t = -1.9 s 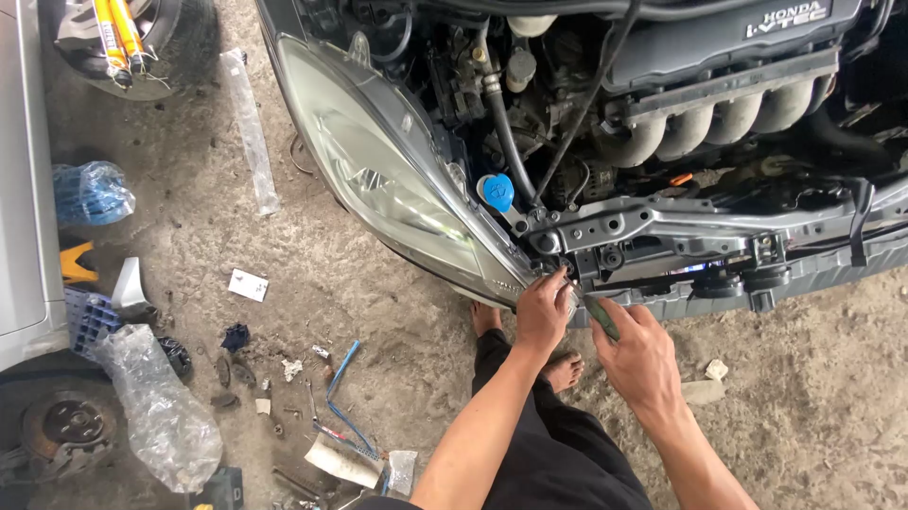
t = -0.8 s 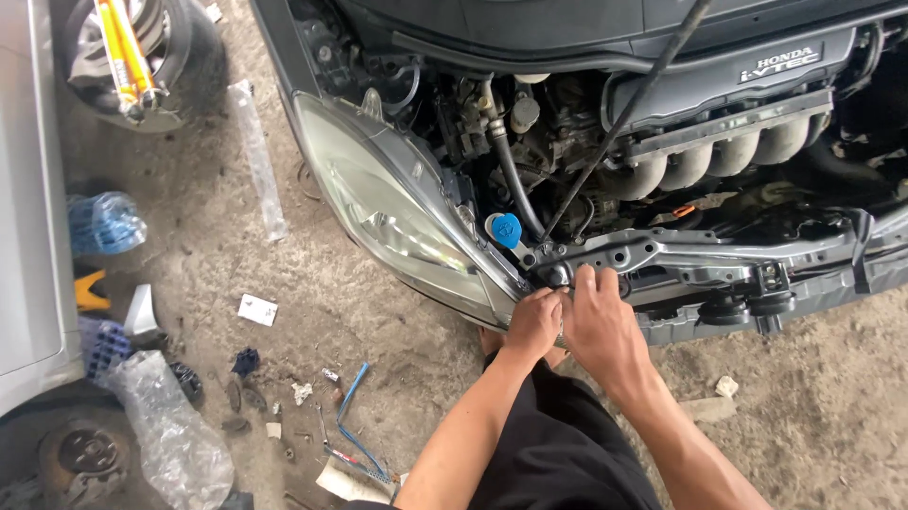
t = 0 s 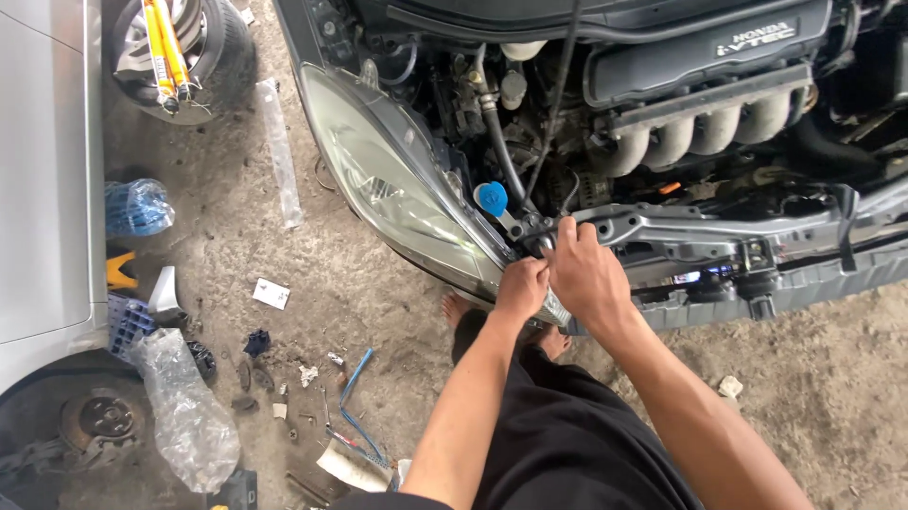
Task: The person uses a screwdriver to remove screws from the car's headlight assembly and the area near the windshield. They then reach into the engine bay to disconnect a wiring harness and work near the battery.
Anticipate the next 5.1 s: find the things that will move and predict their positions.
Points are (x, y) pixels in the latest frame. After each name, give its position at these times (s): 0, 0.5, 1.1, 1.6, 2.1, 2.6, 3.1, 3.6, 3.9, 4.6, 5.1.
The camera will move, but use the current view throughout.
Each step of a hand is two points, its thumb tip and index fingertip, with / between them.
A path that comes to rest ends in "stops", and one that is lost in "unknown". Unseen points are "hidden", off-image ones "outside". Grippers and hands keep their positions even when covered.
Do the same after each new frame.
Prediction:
green-handled screwdriver: hidden hidden hidden hidden (585, 247) (574, 219) (558, 223) (571, 225) (580, 226) (581, 218) (583, 226)
left hand: (546, 271)/(550, 264) (543, 280)/(541, 286) (547, 275)/(541, 290) (544, 272)/(542, 287) (571, 254)/(568, 250) (552, 232)/(555, 221) (552, 231)/(552, 219) (543, 231)/(548, 225) (570, 234)/(573, 226) (559, 250)/(564, 232) (575, 244)/(573, 236)
right hand: (551, 255)/(569, 231) (547, 262)/(570, 242) (551, 271)/(568, 250) (541, 271)/(566, 258) (571, 253)/(592, 238) (564, 221)/(583, 205) (544, 192)/(580, 193) (548, 198)/(566, 168) (570, 204)/(610, 207) (582, 221)/(616, 221) (578, 202)/(613, 216)

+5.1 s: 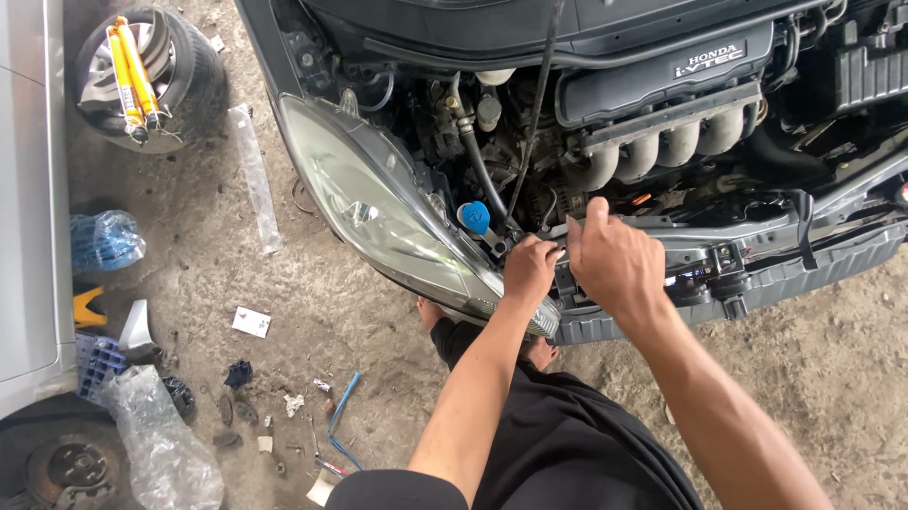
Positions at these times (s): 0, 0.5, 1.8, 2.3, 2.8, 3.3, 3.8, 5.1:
green-handled screwdriver: (565, 238) (583, 239) (571, 227) (561, 216) (553, 211) (559, 217) (568, 229) (553, 106)
left hand: (558, 255)/(554, 247) (559, 256)/(558, 248) (548, 239)/(544, 230) (563, 227)/(560, 218) (557, 223)/(559, 213) (558, 233)/(558, 224) (556, 229)/(559, 218) (570, 142)/(539, 112)
right hand: (560, 217)/(593, 228) (579, 242)/(612, 231) (563, 235)/(587, 214) (559, 214)/(590, 197) (547, 203)/(586, 184) (550, 218)/(576, 190) (563, 232)/(571, 224) (546, 107)/(557, 106)

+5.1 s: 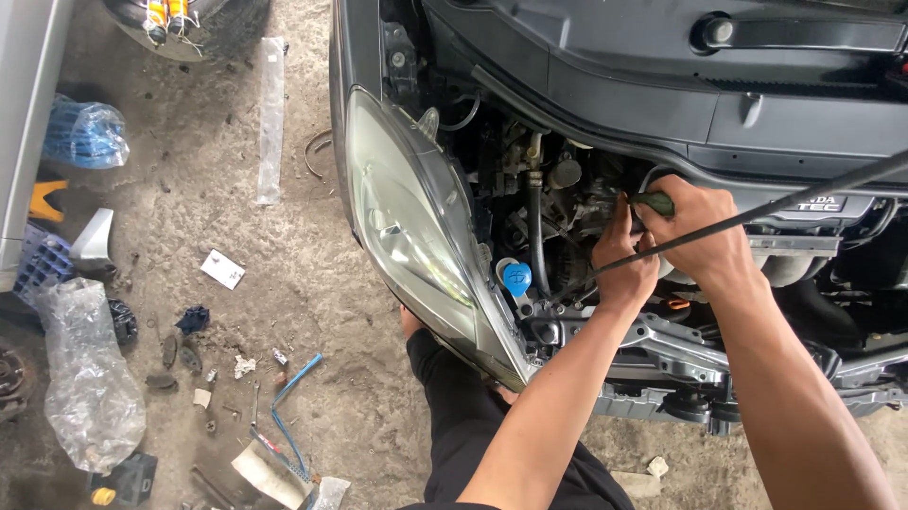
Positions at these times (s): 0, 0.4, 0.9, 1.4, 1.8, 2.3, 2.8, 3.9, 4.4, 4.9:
green-handled screwdriver: (645, 200) (643, 196) (631, 185) (648, 191) (679, 293) (524, 273) (389, 92) (367, 34) (376, 29) (369, 4)
left hand: (644, 236)/(622, 194) (642, 229)/(622, 189) (646, 224)/(620, 183) (648, 225)/(620, 186) (653, 300)/(653, 283) (480, 242)/(474, 222) (387, 71)/(366, 46) (371, 38)/(361, 15) (368, 32)/(370, 27) (368, 32)/(373, 29)
right hand: (645, 206)/(654, 206) (630, 193)/(652, 189) (637, 162)/(681, 173) (639, 194)/(669, 198) (684, 297)/(703, 311) (529, 315)/(536, 273) (337, 105)/(369, 62) (308, 6)/(353, 4) outside/(379, 18) outside

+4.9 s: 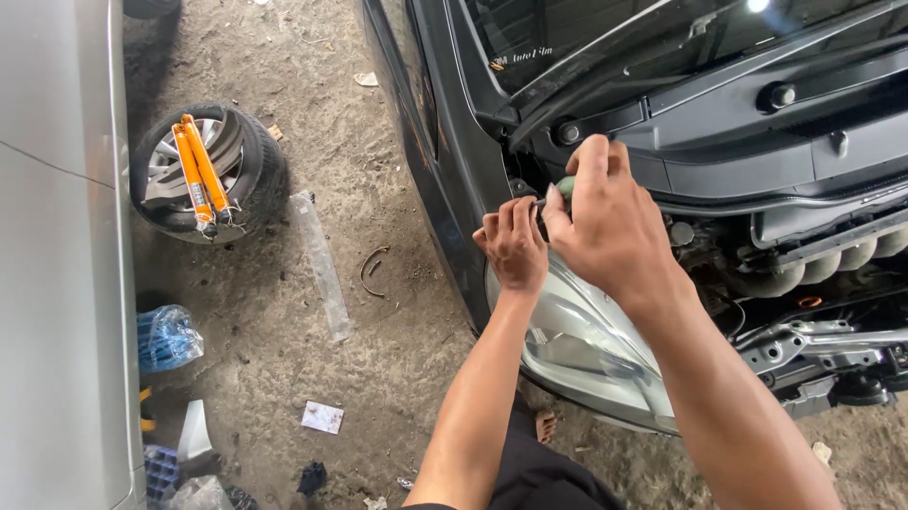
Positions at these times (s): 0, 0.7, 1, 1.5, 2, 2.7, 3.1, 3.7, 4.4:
green-handled screwdriver: (558, 194) (567, 195) (566, 204) (573, 211) (567, 211) (563, 199) (536, 176) (533, 178) (546, 175)
right hand: (554, 196)/(577, 170) (570, 201)/(599, 173) (571, 205)/(600, 182) (577, 222)/(602, 191) (562, 210)/(585, 195) (565, 200)/(580, 190) (529, 145)/(551, 145) (535, 170)/(557, 133) (548, 172)/(579, 124)

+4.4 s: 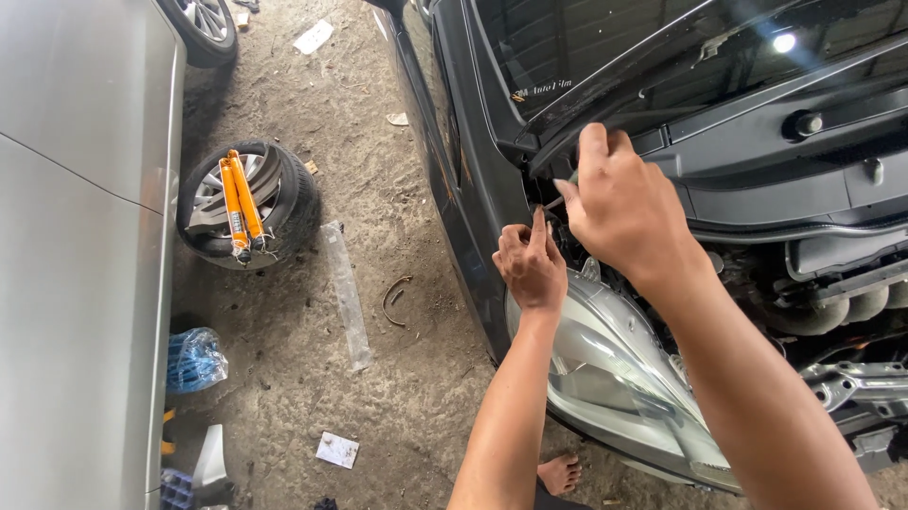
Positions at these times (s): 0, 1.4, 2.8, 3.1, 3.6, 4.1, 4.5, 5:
green-handled screwdriver: (566, 197) (563, 198) (564, 211) (564, 214) (558, 211) (571, 218) (598, 293) (772, 450)
left hand: (542, 227)/(540, 212) (540, 228)/(539, 213) (539, 230)/(540, 213) (538, 232)/(541, 213) (539, 223)/(541, 208) (540, 226)/(544, 207) (541, 229)/(543, 210) (731, 380)/(750, 398)
right hand: (567, 191)/(598, 144) (564, 202)/(581, 166) (569, 222)/(586, 188) (569, 227)/(584, 189) (569, 206)/(590, 205) (578, 213)/(608, 209) (591, 294)/(584, 310) (779, 480)/(762, 456)

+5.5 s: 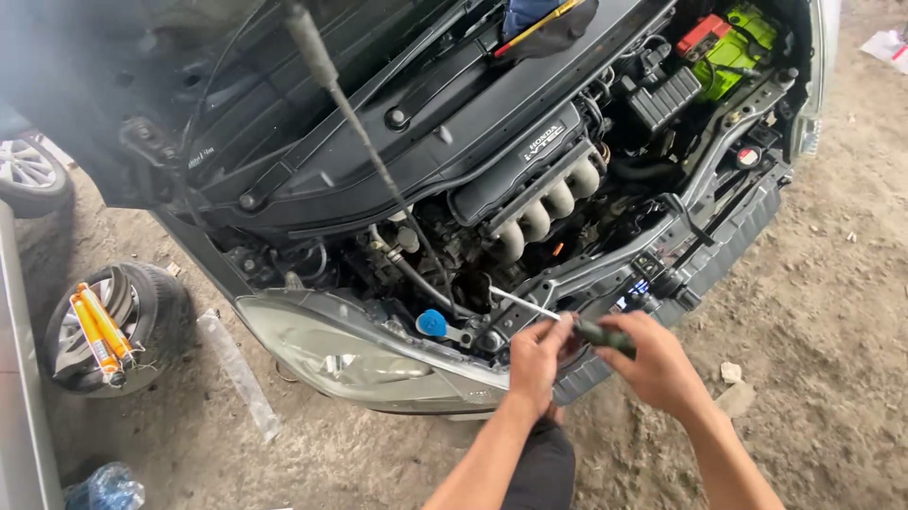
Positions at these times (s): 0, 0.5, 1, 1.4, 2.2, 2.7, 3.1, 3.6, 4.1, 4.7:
green-handled screwdriver: (575, 326) (545, 140) (488, 102) stops
left hand: (570, 319)/(577, 318) (535, 136)/(534, 141) (482, 106)/(487, 115) (482, 110)/(487, 116) (611, 67)/(591, 82) (610, 51)/(585, 72) stops
right hand: (598, 352)/(598, 325) (593, 142)/(584, 117) (514, 92)/(507, 81) (533, 79)/(520, 66) (610, 126)/(616, 118) (612, 121)/(617, 121) (617, 116)/(614, 109) (617, 114)/(617, 106) (627, 109)/(624, 110) (620, 118)/(632, 123)

